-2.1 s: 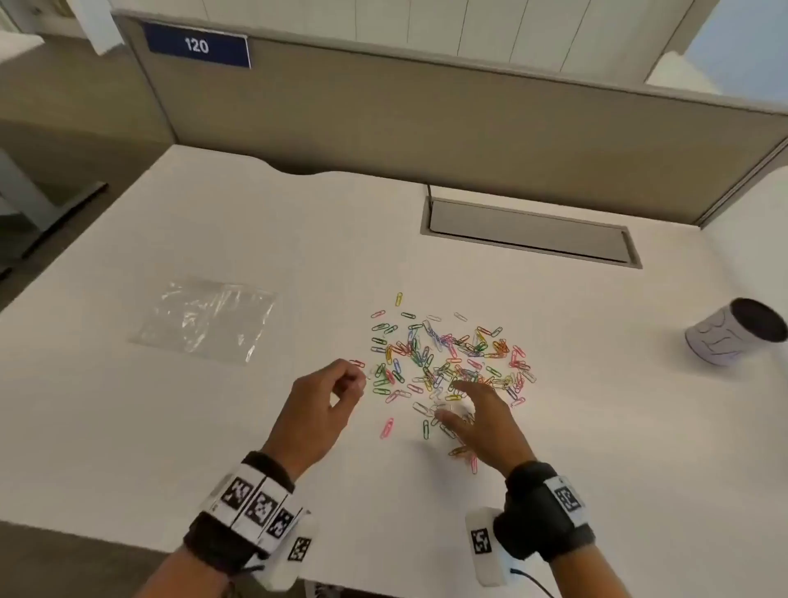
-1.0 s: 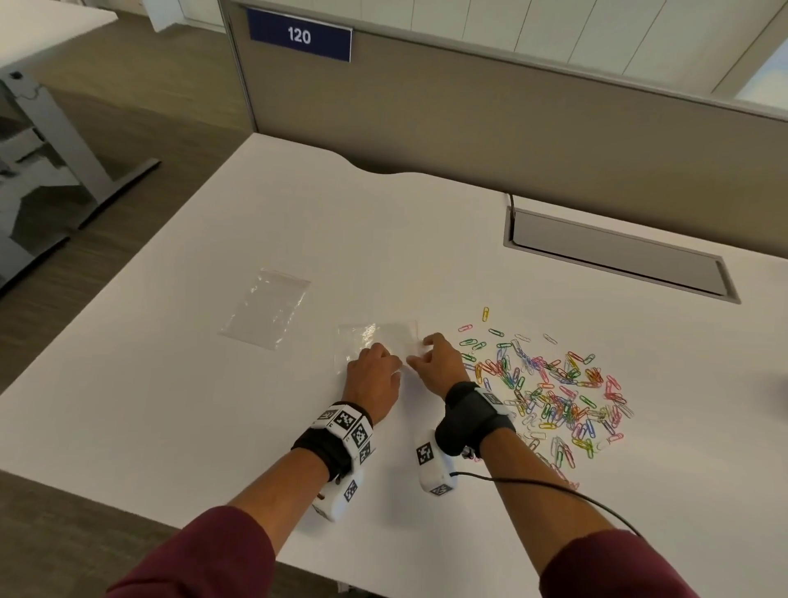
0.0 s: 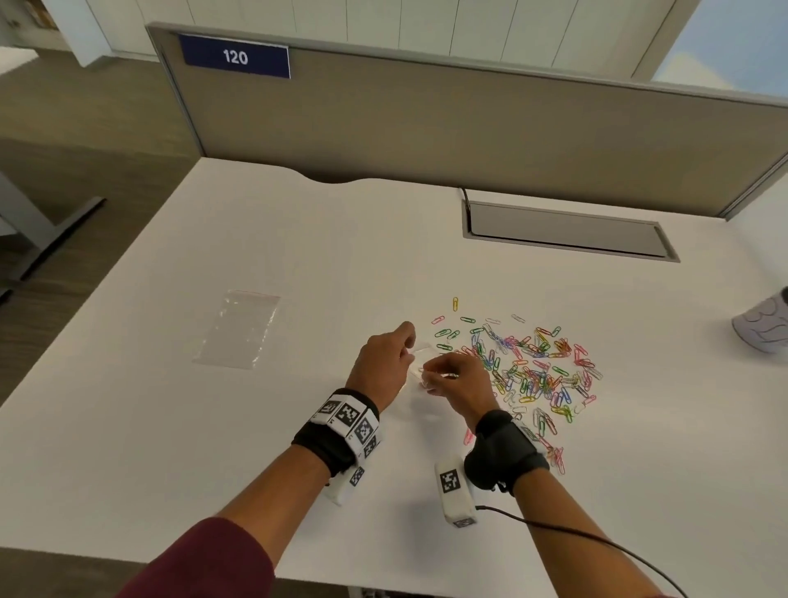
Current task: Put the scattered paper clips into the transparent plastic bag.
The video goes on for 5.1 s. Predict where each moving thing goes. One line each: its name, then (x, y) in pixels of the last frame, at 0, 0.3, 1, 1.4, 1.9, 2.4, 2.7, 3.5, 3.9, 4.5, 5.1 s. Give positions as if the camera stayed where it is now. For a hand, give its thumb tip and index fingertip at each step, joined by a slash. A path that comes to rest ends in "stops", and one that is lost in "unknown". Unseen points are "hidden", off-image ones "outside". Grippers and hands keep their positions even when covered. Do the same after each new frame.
transparent plastic bag: (410, 365) (427, 355) (427, 353) (427, 355) (425, 356) (425, 357) (424, 356) (423, 357) (422, 356) (428, 359) (433, 354)
pile of colored paper clips: (527, 374) (527, 374) (524, 361) (522, 363) (531, 362) (531, 362) (531, 362) (525, 365) (527, 367) (546, 363) (546, 363)
left hand: (407, 356)/(412, 350) (426, 351)/(434, 347) (457, 383)/(456, 356) (458, 383)/(457, 353) (469, 386)/(464, 345) (470, 385)/(474, 349) (467, 386)/(466, 347) (468, 386)/(466, 347) (469, 386)/(465, 346) (473, 385)/(472, 346) (473, 379)/(467, 342)
right hand: (426, 377)/(426, 373) (455, 362)/(462, 359) (498, 374)/(492, 372) (503, 360)/(501, 354) (470, 372)/(469, 367) (478, 358)/(473, 354) (488, 359)/(495, 347) (518, 396)/(518, 383) (529, 384)/(523, 379) (476, 370)/(477, 362) (545, 364)/(552, 345)

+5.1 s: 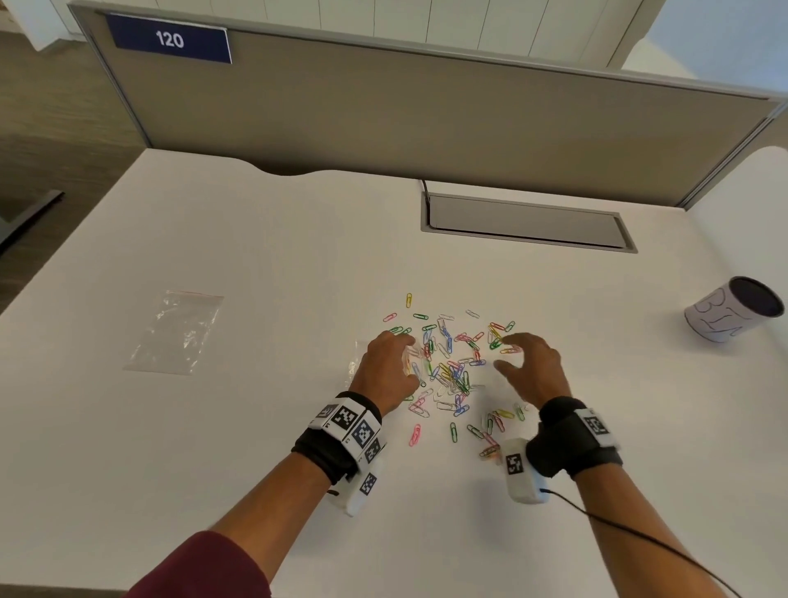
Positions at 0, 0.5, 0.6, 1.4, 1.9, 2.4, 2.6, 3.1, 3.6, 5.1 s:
transparent plastic bag: (364, 358) (368, 355) (369, 355) (368, 355) (373, 358) (407, 357) (400, 353) (403, 352) (407, 352) (379, 353)
pile of colored paper clips: (457, 372) (466, 368) (466, 367) (458, 367) (449, 375) (449, 375) (447, 370) (437, 371) (441, 363) (417, 366)
left hand: (416, 380)/(412, 341) (420, 379)/(420, 341) (421, 379)/(421, 341) (421, 377)/(423, 341) (423, 382)/(429, 341) (416, 375)/(410, 335) (407, 373)/(402, 332) (407, 371)/(403, 333) (411, 372)/(408, 334) (385, 371)/(377, 330)
right hand: (494, 361)/(502, 342) (479, 380)/(501, 334) (475, 382)/(489, 341) (471, 358)/(467, 351) (434, 359)/(427, 356) (440, 365)/(451, 339) (454, 411)/(468, 365) (436, 392)/(432, 365) (453, 374)/(451, 368) (412, 390)/(418, 350)

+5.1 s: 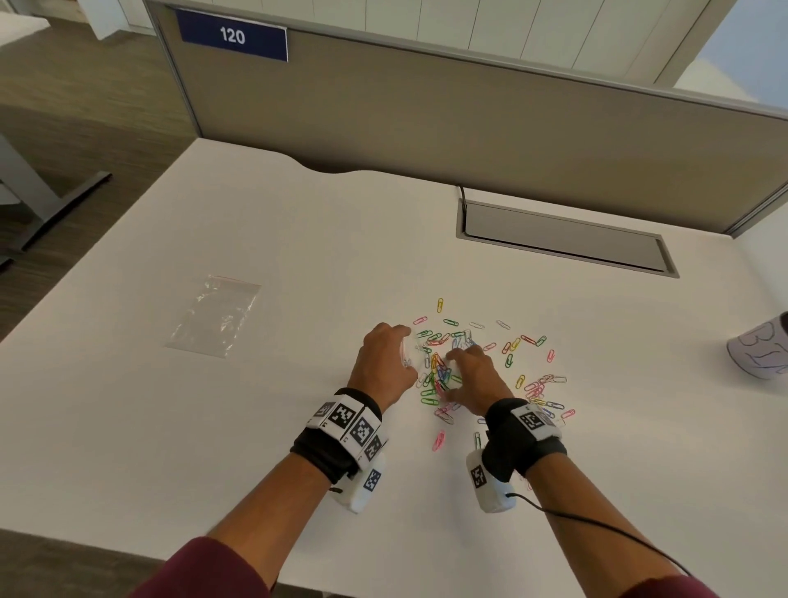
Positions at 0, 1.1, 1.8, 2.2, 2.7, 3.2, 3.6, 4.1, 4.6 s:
transparent plastic bag: (410, 354) (425, 357) (423, 359) (426, 360) (427, 357) (429, 356) (430, 357) (425, 358) (382, 328)
pile of colored paper clips: (446, 371) (462, 382) (462, 393) (464, 385) (456, 385) (472, 377) stops
left hand: (415, 372)/(409, 331) (427, 380)/(422, 335) (429, 381)/(425, 335) (432, 381)/(423, 336) (429, 378)/(425, 333) (430, 377)/(426, 334) (431, 379)/(429, 335) (431, 379)/(427, 335) (384, 345)/(377, 306)
right hand: (438, 395)/(447, 355) (459, 369)/(462, 362) (445, 357)/(431, 346) (462, 407)/(482, 364) (440, 410)/(439, 375) (456, 386)/(455, 386) (454, 363)/(458, 365) (439, 353)/(437, 352) (416, 362)/(405, 347)

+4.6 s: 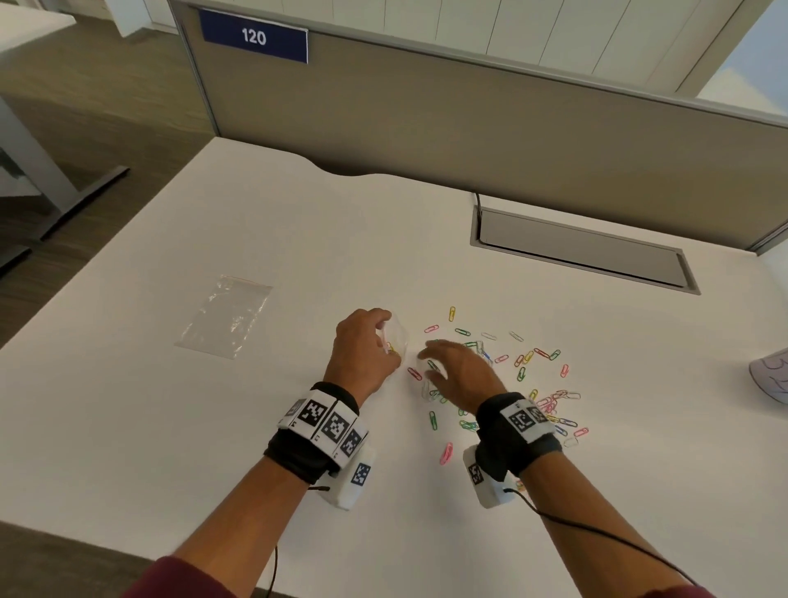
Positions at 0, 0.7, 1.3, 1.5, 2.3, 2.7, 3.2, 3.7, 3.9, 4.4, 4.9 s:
transparent plastic bag: (393, 337) (397, 347) (425, 359) (434, 364) (443, 374) (443, 375) (441, 366) stops
pile of colored paper clips: (488, 385) (466, 395) (464, 397) (468, 398) (489, 419) (489, 419) (501, 415) (485, 406) (494, 400) (503, 396) (529, 405)
left hand: (395, 354)/(389, 313) (400, 365)/(397, 324) (429, 380)/(426, 337) (436, 386)/(435, 344) (452, 395)/(451, 350) (451, 395)/(452, 352) (443, 388)/(443, 342) (441, 385)/(438, 341) (446, 387)/(445, 344) (447, 388)/(448, 344) (453, 388)/(451, 341)
right hand: (426, 372)/(416, 356) (424, 369)/(422, 333) (454, 427)/(440, 383) (462, 405)/(452, 393) (456, 376)/(456, 369) (464, 377)/(444, 364) (489, 442)/(511, 408) (458, 431)/(468, 385) (467, 419)/(461, 404) (486, 398)/(478, 390) (456, 369)/(453, 359)

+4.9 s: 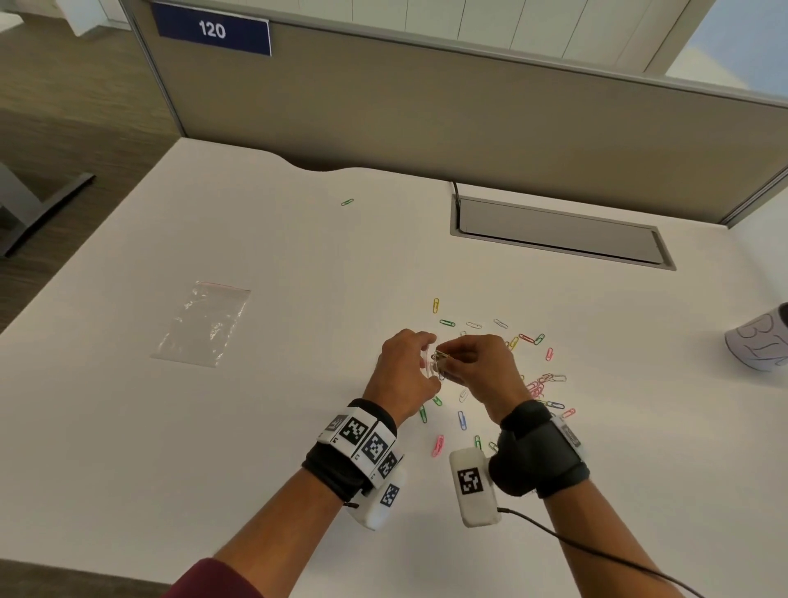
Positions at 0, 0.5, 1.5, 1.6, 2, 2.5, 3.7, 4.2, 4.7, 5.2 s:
transparent plastic bag: (430, 360) (437, 362) (450, 367) stops
pile of colored paper clips: (517, 385) (517, 385) (505, 409) (498, 409) (491, 399) (495, 399) (492, 400) (496, 402) (492, 403) (497, 390)
left hand: (439, 380)/(435, 334) (441, 380)/(440, 336) (451, 386)/(453, 344) (452, 387)/(454, 344) (453, 389)/(454, 346) (450, 390)/(450, 344) (447, 383)/(446, 339) stops
right hand: (442, 361)/(438, 351) (486, 385)/(492, 369) (477, 434)/(501, 388) (477, 429)/(489, 391) (493, 400)/(488, 399) (498, 397)/(498, 390) (496, 382)/(502, 364) (510, 432)/(521, 401) (491, 416)/(479, 395) (505, 392)/(496, 387)

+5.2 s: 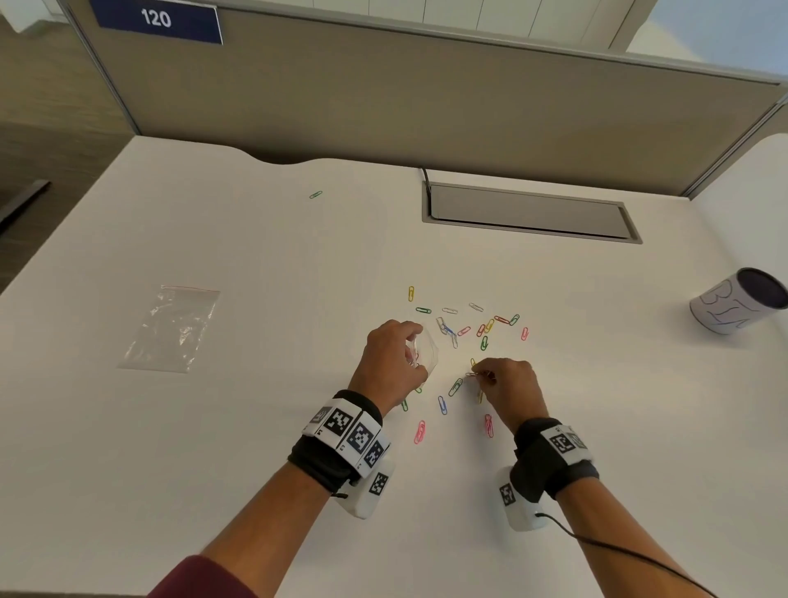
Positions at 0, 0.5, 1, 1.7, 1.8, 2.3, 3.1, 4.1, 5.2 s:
transparent plastic bag: (422, 350) (415, 352) (414, 350) (362, 324) (357, 328) (352, 331) (371, 334) (396, 341) (408, 350)
pile of colored paper clips: (473, 372) (454, 359) (454, 359) (454, 359) (430, 373) (410, 381) (419, 369) (430, 372) (449, 377)
left hand: (423, 368)/(422, 328) (425, 373)/(422, 330) (422, 372)/(417, 326) (370, 333)/(355, 303) (364, 336)/(350, 306) (360, 343)/(349, 311) (375, 350)/(369, 316) (400, 352)/(402, 324) (412, 359)/(406, 334)
right hand: (484, 374)/(474, 370) (429, 347)/(426, 338) (438, 349)/(430, 333) (465, 418)/(478, 392) (447, 394)/(454, 373) (428, 392)/(414, 375) (418, 348)/(413, 341) (436, 354)/(453, 316) (457, 359)/(452, 354)

